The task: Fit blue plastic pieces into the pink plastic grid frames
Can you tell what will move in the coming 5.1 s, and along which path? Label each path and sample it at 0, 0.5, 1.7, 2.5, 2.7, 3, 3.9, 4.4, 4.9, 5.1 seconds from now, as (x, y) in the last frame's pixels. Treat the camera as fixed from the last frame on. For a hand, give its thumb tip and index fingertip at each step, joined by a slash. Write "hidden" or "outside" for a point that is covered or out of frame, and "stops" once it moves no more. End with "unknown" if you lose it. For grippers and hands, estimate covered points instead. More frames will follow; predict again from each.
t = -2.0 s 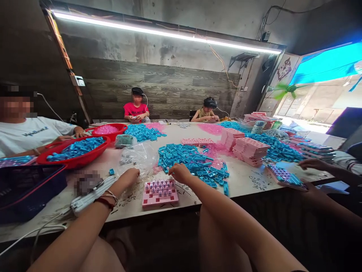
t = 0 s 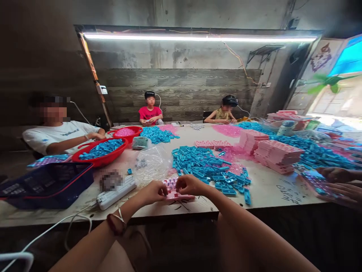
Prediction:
left hand: (165, 199)/(167, 197) (164, 199)/(167, 197) (164, 197)/(166, 196) (165, 197)/(168, 197) (166, 198)/(168, 197) (165, 198)/(167, 197) (161, 198)/(165, 189) (170, 198)/(166, 192) stops
right hand: (181, 192)/(177, 190) (181, 193)/(176, 192) (180, 191)/(175, 189) (179, 192)/(173, 188) (179, 191)/(174, 188) (179, 191)/(173, 188) (168, 197)/(166, 195) stops

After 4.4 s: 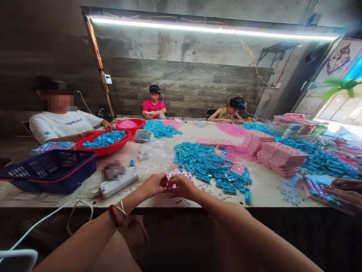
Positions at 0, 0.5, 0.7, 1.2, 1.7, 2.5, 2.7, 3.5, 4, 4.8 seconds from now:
right hand: (167, 192)/(167, 191) (167, 191)/(167, 191) (168, 191)/(168, 191) (168, 190)/(168, 189) (170, 189)/(169, 190) (168, 192)/(171, 192) (169, 192)/(171, 192) (167, 192)/(170, 189) (168, 189)/(171, 188) (188, 169)/(181, 165)

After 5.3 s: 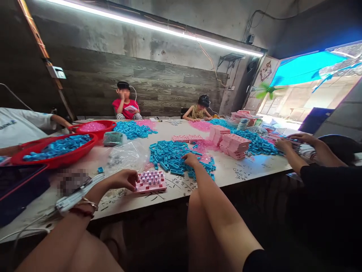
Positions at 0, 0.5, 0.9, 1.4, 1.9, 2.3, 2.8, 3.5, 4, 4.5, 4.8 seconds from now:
small blue plastic piece: hidden hidden hidden hidden hidden (173, 162) (173, 171) (175, 180) stops
left hand: (136, 191)/(137, 184) (128, 168)/(128, 165) (121, 171)/(125, 170) (126, 168)/(126, 166) (129, 164)/(128, 163) (136, 167)/(138, 166) (157, 179)/(161, 177) (162, 181)/(164, 182) (161, 182)/(162, 186) stops
right hand: (187, 163)/(181, 160) (183, 151)/(181, 149) (185, 155)/(181, 152) (182, 155)/(178, 153) (177, 159)/(175, 157) (174, 166)/(170, 164) (175, 171)/(171, 170) (177, 177)/(171, 177) (174, 180)/(172, 179) (181, 185)/(173, 182) (180, 184)/(174, 182)

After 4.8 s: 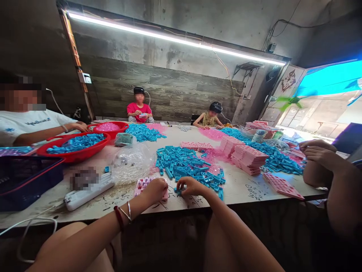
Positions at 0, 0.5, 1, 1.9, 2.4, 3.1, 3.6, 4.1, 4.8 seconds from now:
small blue plastic piece: (178, 190) (177, 190) (176, 189) (176, 189) (164, 187) (164, 188) hidden hidden (164, 187)
left hand: (163, 189)/(164, 193) (163, 191)/(166, 193) (163, 191)/(165, 193) (163, 191)/(166, 186) (159, 193)/(160, 185) (165, 190)/(164, 189) (166, 191)/(162, 191) (165, 192)/(161, 194) (160, 202)/(166, 180)
right hand: (184, 194)/(178, 191) (179, 194)/(176, 189) (179, 193)/(176, 190) (180, 193)/(176, 189) (166, 191)/(164, 187) (164, 193)/(164, 193) (164, 193)/(165, 194) (165, 193)/(165, 193) (168, 184)/(166, 184)

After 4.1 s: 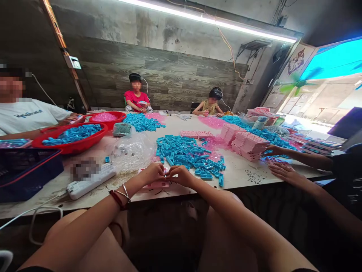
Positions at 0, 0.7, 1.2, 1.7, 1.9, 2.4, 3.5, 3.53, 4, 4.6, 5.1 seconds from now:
small blue plastic piece: hidden hidden hidden hidden hidden hidden hidden hidden (161, 159) (162, 169) (165, 169)
left hand: (166, 179)/(163, 182) (162, 189)/(167, 168) (166, 187)/(167, 167) (170, 179)/(170, 164) (149, 155)/(150, 157) (134, 157)/(136, 154) (133, 157)/(137, 152) (133, 157)/(136, 152) (135, 158)/(133, 156) (135, 158)/(138, 157) (144, 175)/(148, 174)
right hand: (166, 181)/(167, 181) (170, 172)/(167, 172) (197, 164)/(191, 162) (198, 161)/(193, 160) (190, 159)/(184, 154) (175, 172)/(165, 168) (166, 155)/(161, 154) (165, 157)/(160, 154) (162, 160)/(163, 156) (164, 173)/(160, 166) (164, 172)/(162, 171)

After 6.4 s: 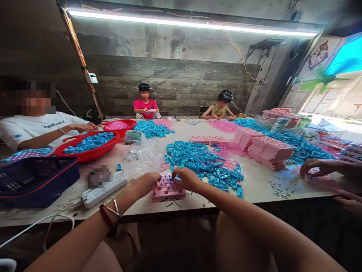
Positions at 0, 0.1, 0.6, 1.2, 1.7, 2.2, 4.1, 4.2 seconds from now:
small blue plastic piece: (176, 179) (176, 179) (158, 181) (157, 181) hidden hidden (156, 183) (156, 183)
left hand: (157, 182)/(159, 185) (158, 181)/(159, 183) (154, 183)/(157, 181) (156, 184)/(156, 185) (154, 183)/(153, 188) (155, 185)/(154, 189) (142, 168)/(142, 157) (140, 165)/(142, 154)
right hand: (175, 181)/(173, 179) (175, 180)/(172, 178) (160, 183)/(158, 179) (157, 185)/(156, 183) (158, 185)/(158, 186) (159, 184)/(160, 185) (173, 160)/(172, 164) (173, 160)/(172, 161)

